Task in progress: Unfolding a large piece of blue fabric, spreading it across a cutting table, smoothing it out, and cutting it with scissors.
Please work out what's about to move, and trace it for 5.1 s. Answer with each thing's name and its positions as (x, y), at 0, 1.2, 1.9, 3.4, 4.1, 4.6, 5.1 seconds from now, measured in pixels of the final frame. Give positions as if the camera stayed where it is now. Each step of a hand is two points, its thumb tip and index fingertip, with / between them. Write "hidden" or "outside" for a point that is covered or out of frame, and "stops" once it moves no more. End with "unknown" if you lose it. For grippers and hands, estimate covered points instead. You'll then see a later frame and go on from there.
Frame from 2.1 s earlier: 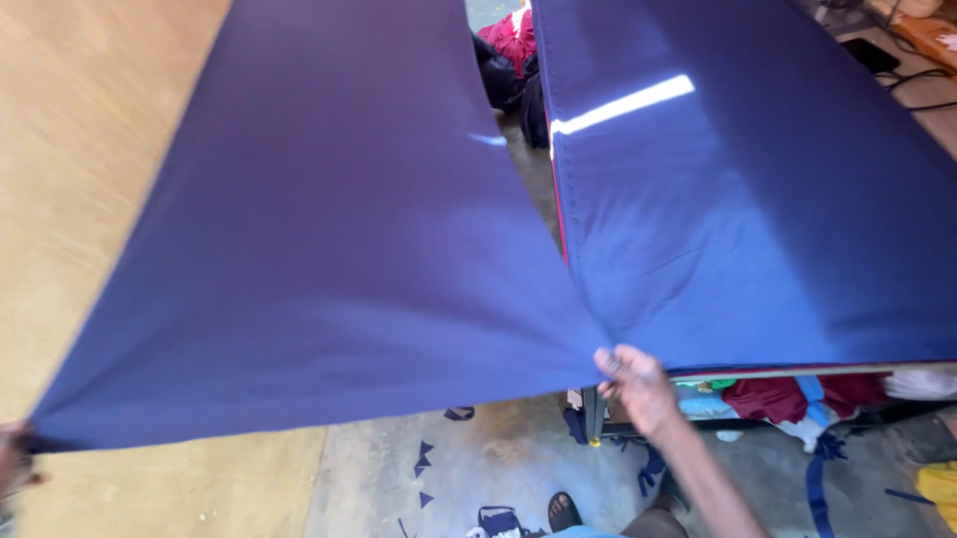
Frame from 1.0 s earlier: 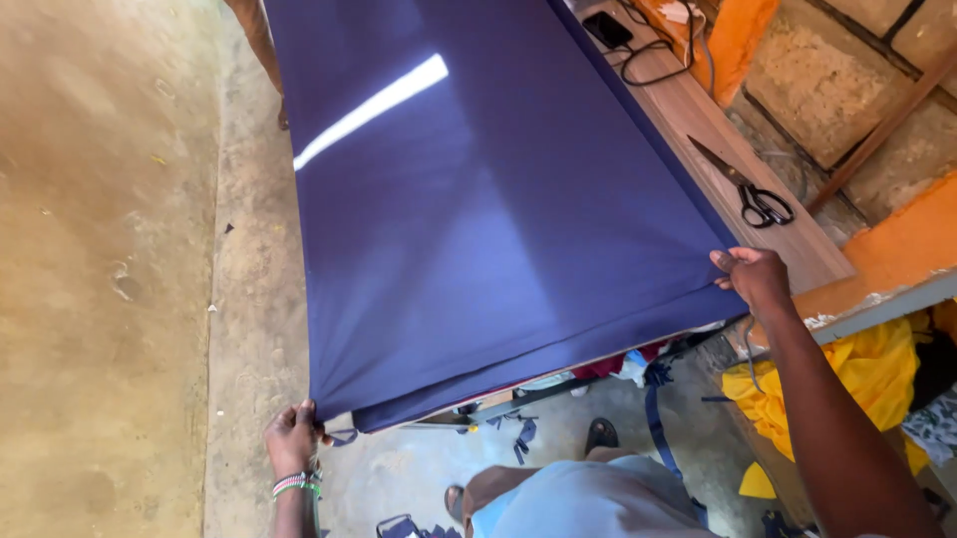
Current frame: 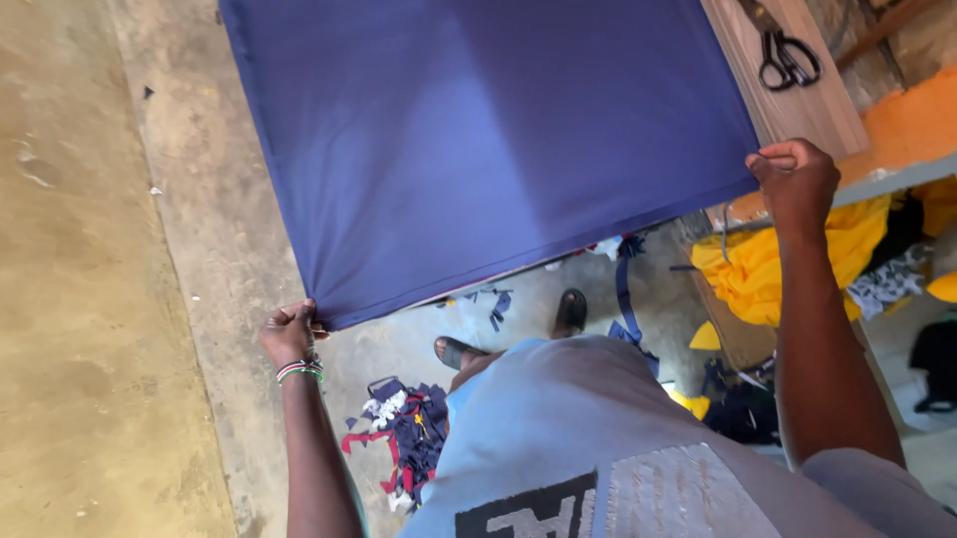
large blue fabric sheet: (486, 142) (516, 168) (458, 0) stops
black-handled scissors: (776, 40) (776, 40) (776, 40) hidden (475, 302) (480, 277) (487, 267)
left hand: (309, 301)/(308, 305) (311, 308)/(308, 315) (367, 248)/(334, 221) (428, 222)/(431, 185) (554, 237)/(591, 213) stops

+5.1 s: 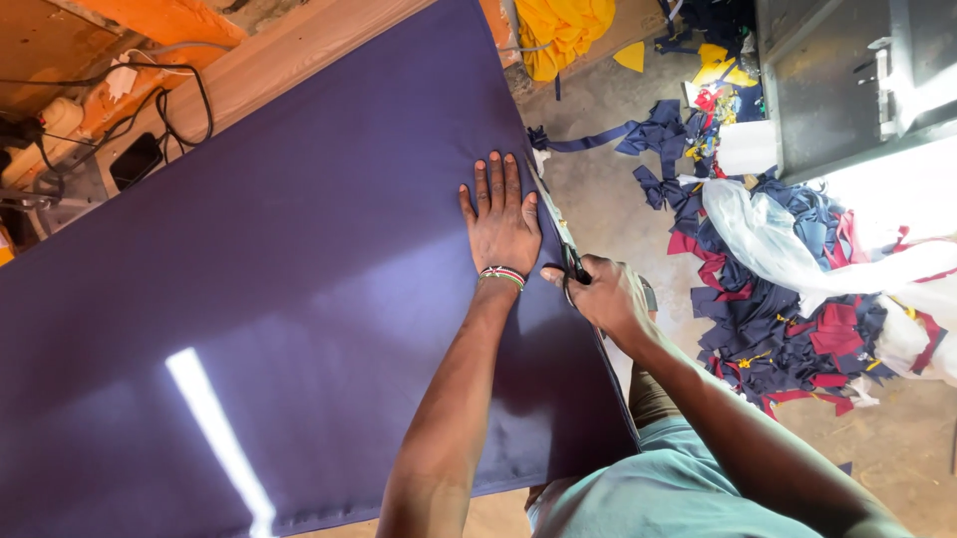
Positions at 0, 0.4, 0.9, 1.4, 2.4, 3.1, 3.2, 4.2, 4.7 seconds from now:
black-handled scissors: (568, 257) (564, 240) (556, 220) (548, 200) (529, 141) (515, 117) (513, 113) (485, 63) (505, 58)
right hand: (554, 277)/(584, 291) (556, 259)/(577, 272) (546, 243)/(568, 254) (534, 225)/(558, 234) (517, 165)/(539, 181) (498, 141)/(524, 161) (491, 133)/(523, 156) (467, 85)/(517, 116) (506, 72)/(521, 92)

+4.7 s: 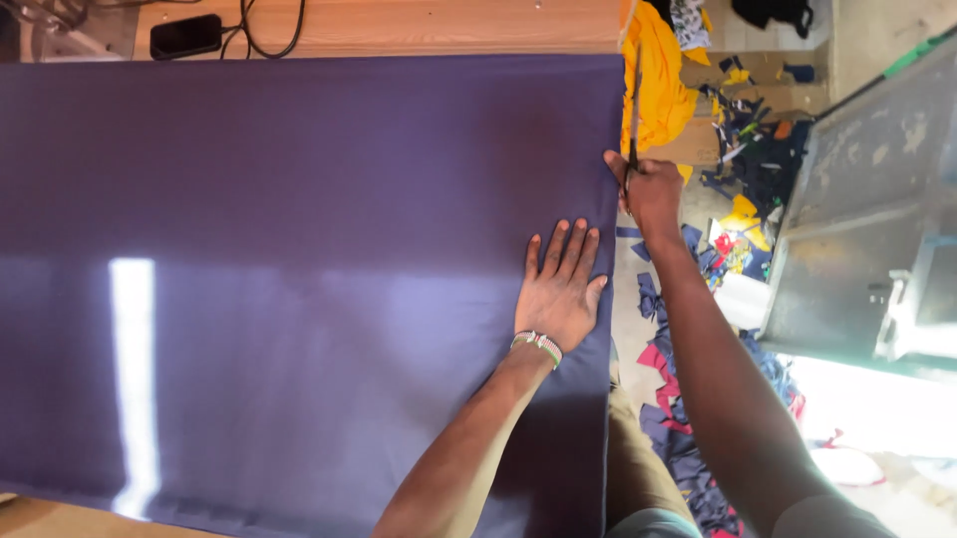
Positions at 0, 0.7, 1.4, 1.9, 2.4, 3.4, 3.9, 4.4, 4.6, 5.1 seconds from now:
black-handled scissors: (632, 146) (454, 42) hidden hidden hidden (754, 216) (754, 216) (754, 216) (754, 216) hidden
left hand: (605, 276)/(594, 229) (606, 282)/(588, 237) outside outside outside outside unknown
right hand: (617, 154)/(622, 179) (495, 52)/(490, 49) outside outside outside outside (634, 510)/(625, 470) outside outside outside

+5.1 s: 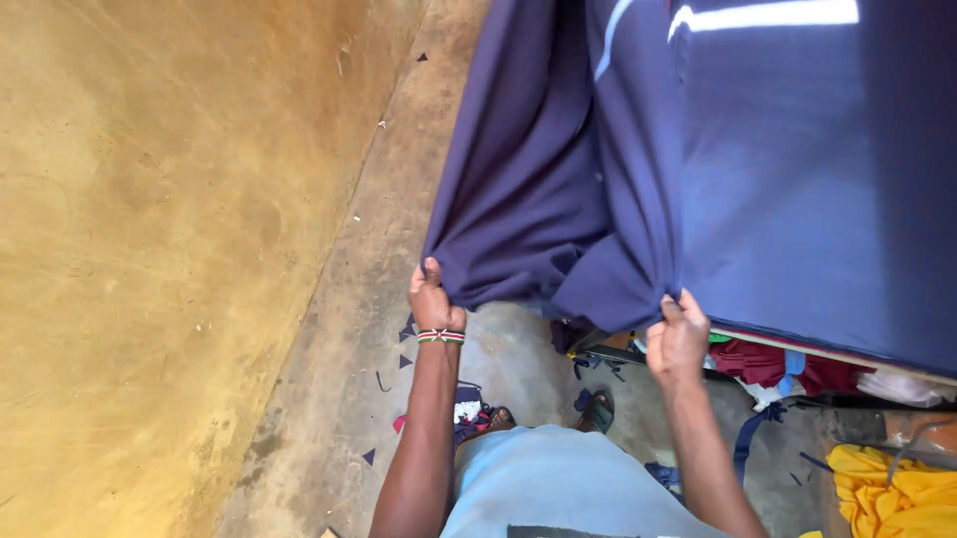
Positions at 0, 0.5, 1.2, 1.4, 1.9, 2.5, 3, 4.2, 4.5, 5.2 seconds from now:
large blue fabric sheet: (561, 172) (569, 167) (564, 146) (563, 111) (541, 110) (542, 164) (558, 192) (551, 193) (485, 149) (432, 108)
left hand: (428, 259)/(430, 257) (570, 238)/(571, 245) (565, 267)/(558, 265) (559, 267)/(552, 269) (551, 283)/(556, 285) (532, 306)/(541, 303) (536, 315)/(549, 308) (518, 270)/(524, 284) (440, 224)/(448, 207) unknown
right hand: (664, 294)/(664, 283) (591, 308)/(587, 305) (562, 302)/(566, 296) (557, 307)/(561, 302) (560, 310)/(558, 303) (550, 329)/(552, 324) (553, 340)/(552, 335) (568, 301)/(561, 296) (553, 273)/(535, 291) (664, 325)/(657, 322)

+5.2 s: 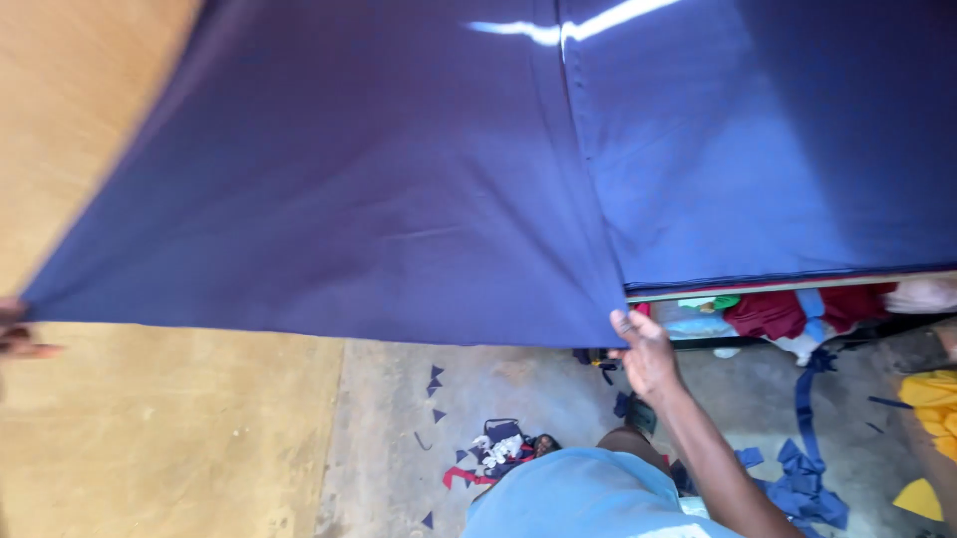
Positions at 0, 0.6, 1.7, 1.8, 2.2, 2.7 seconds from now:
large blue fabric sheet: (359, 187) (687, 127) (793, 170) (795, 173) (795, 184) (788, 180)
right hand: (612, 313)/(610, 312) outside outside outside outside outside

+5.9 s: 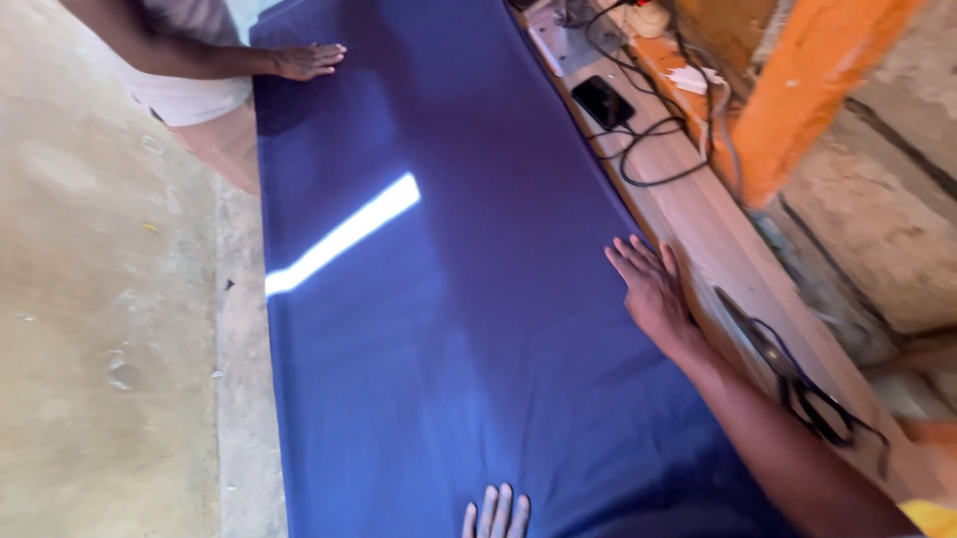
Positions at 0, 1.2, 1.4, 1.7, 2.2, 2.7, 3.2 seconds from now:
large blue fabric sheet: (456, 284) (501, 413) (508, 432) (515, 466) (506, 470) (478, 422) (455, 402)
left hand: (523, 529)/(525, 494) outside/(317, 529) outside/(310, 530) outside outside outside outside
right hand: (641, 285)/(610, 250) (716, 445)/(705, 414) stops

